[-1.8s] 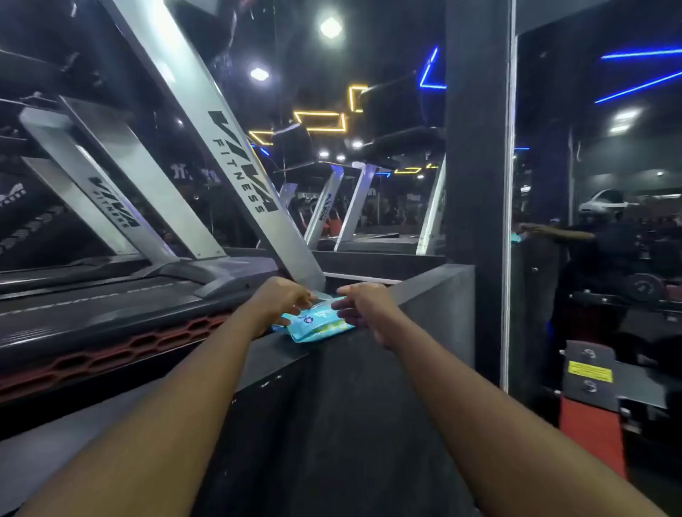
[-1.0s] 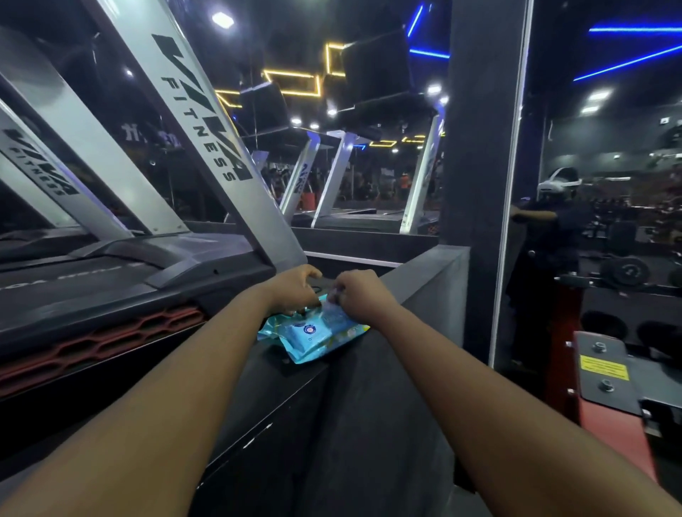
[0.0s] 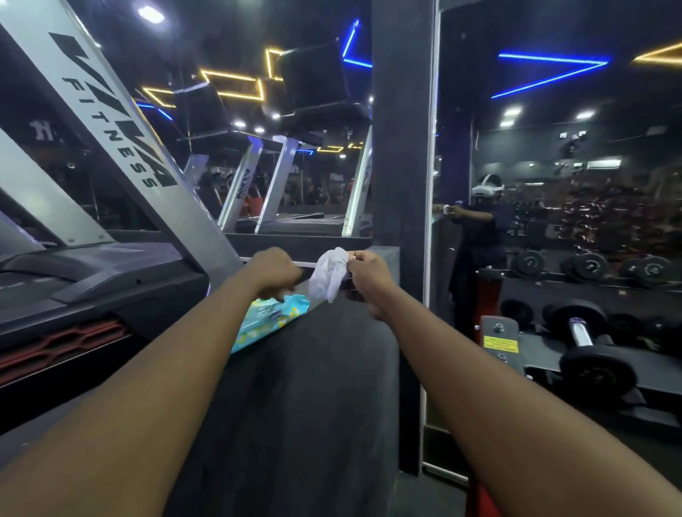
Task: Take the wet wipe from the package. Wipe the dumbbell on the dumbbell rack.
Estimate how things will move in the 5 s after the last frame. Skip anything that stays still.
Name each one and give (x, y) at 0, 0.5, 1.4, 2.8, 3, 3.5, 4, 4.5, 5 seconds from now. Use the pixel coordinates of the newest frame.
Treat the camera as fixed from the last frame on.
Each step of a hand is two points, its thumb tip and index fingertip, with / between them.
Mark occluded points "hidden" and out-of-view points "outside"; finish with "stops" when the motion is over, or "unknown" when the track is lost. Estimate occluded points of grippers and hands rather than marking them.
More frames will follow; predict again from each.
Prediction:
white wet wipe: (328, 274) (447, 291) (623, 317) (597, 326) (586, 324) (594, 339) (592, 341) (590, 342) (584, 325)
left hand: (299, 274)/(294, 287) (449, 281)/(446, 286) (601, 311)/(617, 309) (588, 335)/(593, 346) (590, 336)/(591, 348) (598, 342)/(598, 349) (602, 343)/(596, 349) (596, 342)/(593, 349) (594, 344)/(589, 352)
right hand: (348, 270)/(338, 266) (455, 272)/(450, 282) (620, 318)/(622, 313) (603, 326)/(597, 327) (586, 325)/(582, 326) (601, 341)/(595, 340) (595, 372)/(584, 372) (590, 349)/(580, 343) (591, 326)/(587, 326)

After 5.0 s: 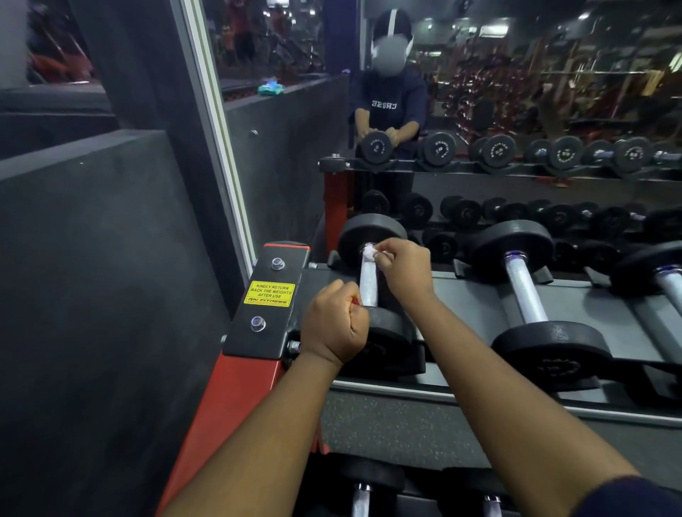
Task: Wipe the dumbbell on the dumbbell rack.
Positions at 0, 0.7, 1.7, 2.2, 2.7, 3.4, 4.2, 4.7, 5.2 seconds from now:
white wet wipe: (371, 254) hidden (382, 269) (382, 301) (357, 271) hidden hidden hidden hidden
left hand: (355, 302)/(352, 311) (358, 306)/(353, 312) (359, 308)/(355, 312) (356, 307)/(353, 312) (357, 308)/(354, 311) (354, 308)/(352, 304) (352, 309)/(351, 303) (356, 309)/(347, 282) (356, 310)/(353, 285)
right hand: (379, 255)/(375, 254) (353, 271)/(359, 272) (377, 260)/(370, 262) (377, 306)/(371, 313) (358, 271)/(360, 268) (375, 312)/(368, 312) (378, 326)/(373, 324) (344, 299)/(349, 301) (353, 303)/(352, 302)

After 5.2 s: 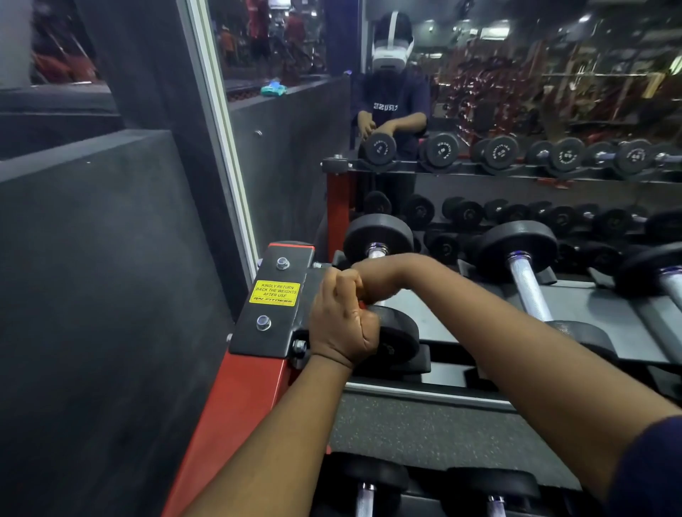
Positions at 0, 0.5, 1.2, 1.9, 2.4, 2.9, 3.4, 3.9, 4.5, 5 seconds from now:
white wet wipe: hidden (354, 253) (383, 265) hidden hidden (403, 266) (504, 274) (540, 292) (542, 271) (553, 312)
left hand: (362, 309)/(360, 283) (362, 306)/(360, 302) (364, 307)/(361, 302) (362, 307)/(361, 301) (364, 306)/(359, 302) (370, 284)/(376, 291) (488, 279)/(495, 277) (549, 302)/(557, 323) (577, 316)/(565, 321) (571, 315)/(558, 320)
right hand: (359, 302)/(358, 301) (372, 248)/(371, 259) (371, 267)/(370, 270) (351, 250)/(351, 250) (353, 250)/(355, 255) (407, 264)/(402, 257) (516, 267)/(505, 258) (559, 286)/(538, 276) (551, 280)/(557, 285) (544, 335)/(543, 333)

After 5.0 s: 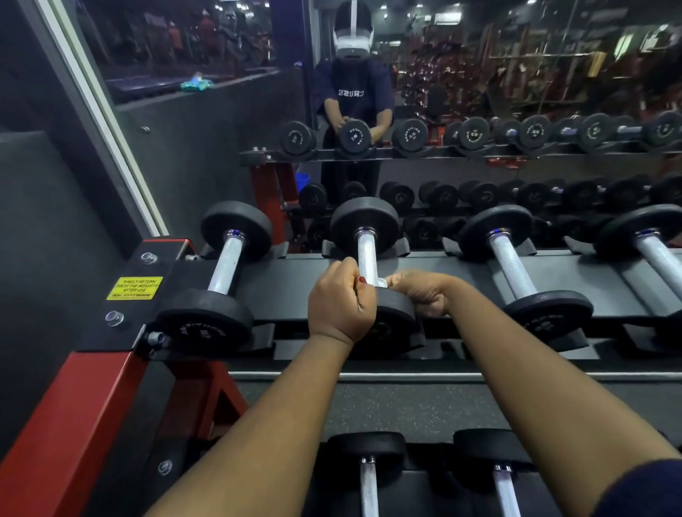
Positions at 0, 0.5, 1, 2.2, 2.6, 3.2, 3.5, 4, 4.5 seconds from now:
white wet wipe: (383, 281) (364, 269) hidden (371, 245) (365, 239) (355, 230) (380, 234) (380, 241) hidden
right hand: (377, 304)/(372, 301) (368, 263)/(364, 262) (349, 251)/(356, 252) (382, 237)/(386, 247) (372, 301)/(358, 302) (380, 245)/(372, 239) (388, 236)/(389, 240) (378, 244)/(375, 251) (340, 246)/(346, 249)

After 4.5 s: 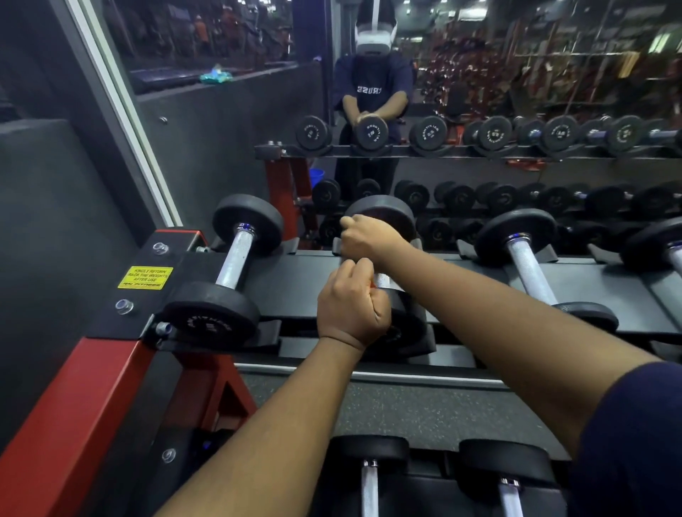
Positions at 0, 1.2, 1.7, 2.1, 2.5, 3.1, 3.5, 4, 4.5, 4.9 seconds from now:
white wet wipe: hidden hidden hidden (376, 263) (394, 270) (422, 281) (455, 291) (568, 339) (645, 292) (623, 266)
left hand: (370, 287)/(367, 288) (368, 290)/(366, 285) (364, 289)/(364, 285) (367, 290)/(362, 273) (366, 292)/(353, 260) (371, 277)/(369, 286) (378, 290)/(385, 276) (473, 328)/(486, 316) (568, 292)/(571, 281) (567, 287)/(571, 290)
right hand: (351, 245)/(357, 247) (398, 294)/(390, 295) (389, 301)/(378, 304) (375, 288)/(367, 279) (358, 285)/(356, 286) (438, 283)/(415, 273) (466, 296)/(449, 281) (578, 344)/(568, 328) (652, 293)/(643, 281) (634, 268)/(624, 265)

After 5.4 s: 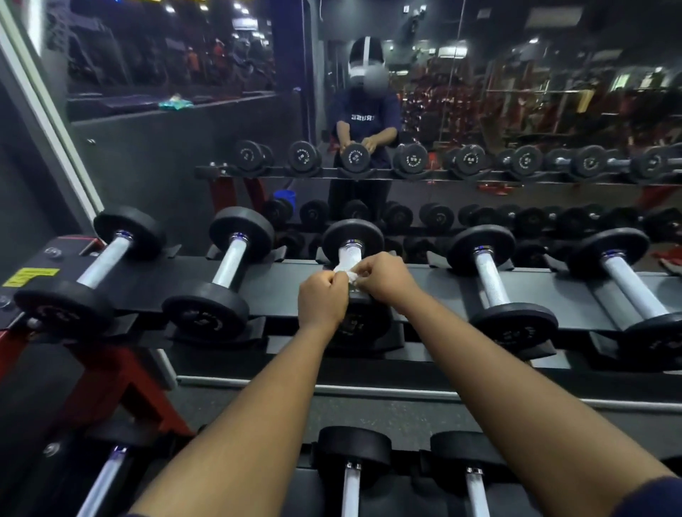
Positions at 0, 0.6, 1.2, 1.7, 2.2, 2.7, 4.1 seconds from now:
white wet wipe: (350, 263) (345, 243) (345, 277) (364, 254) (344, 273) hidden (363, 245)
right hand: (356, 279)/(351, 276) (363, 245)/(358, 246) (352, 296)/(343, 289) (360, 264)/(361, 262) (342, 273)/(347, 269) (341, 286)/(347, 288) (357, 244)/(359, 256)

